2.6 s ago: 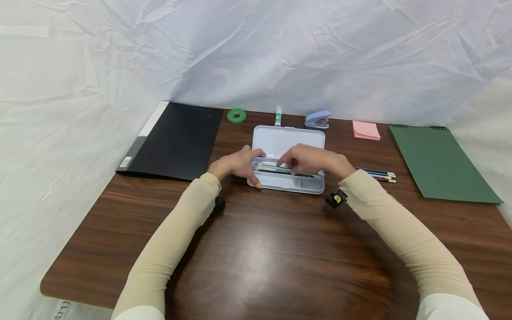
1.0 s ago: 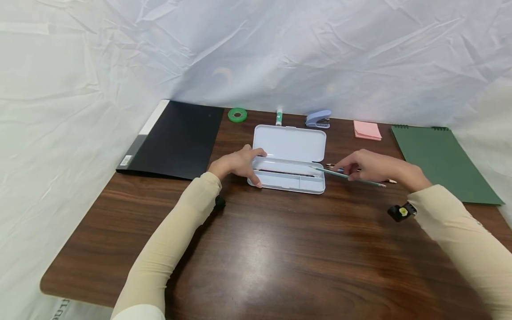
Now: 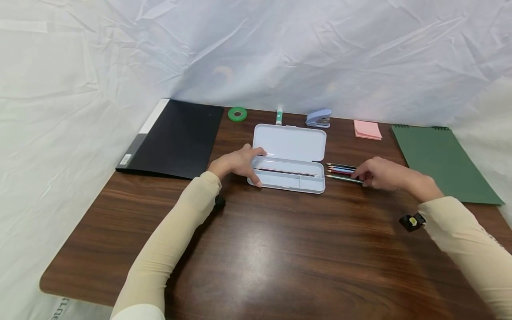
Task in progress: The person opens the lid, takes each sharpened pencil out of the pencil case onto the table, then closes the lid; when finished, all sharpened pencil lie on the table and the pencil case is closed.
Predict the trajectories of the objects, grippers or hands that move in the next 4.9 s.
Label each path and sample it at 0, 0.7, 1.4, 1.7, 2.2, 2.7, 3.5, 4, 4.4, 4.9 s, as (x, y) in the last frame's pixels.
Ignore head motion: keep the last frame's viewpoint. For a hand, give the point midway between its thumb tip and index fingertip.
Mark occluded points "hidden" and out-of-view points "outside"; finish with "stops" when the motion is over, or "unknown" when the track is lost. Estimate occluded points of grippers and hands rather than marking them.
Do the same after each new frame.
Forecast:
green pencil: (361, 181) (358, 184) (356, 179) (356, 178) (372, 182) stops
right hand: (362, 182) (366, 184) (370, 180) (370, 179) (367, 176) (342, 162) (291, 169) (287, 171) stops

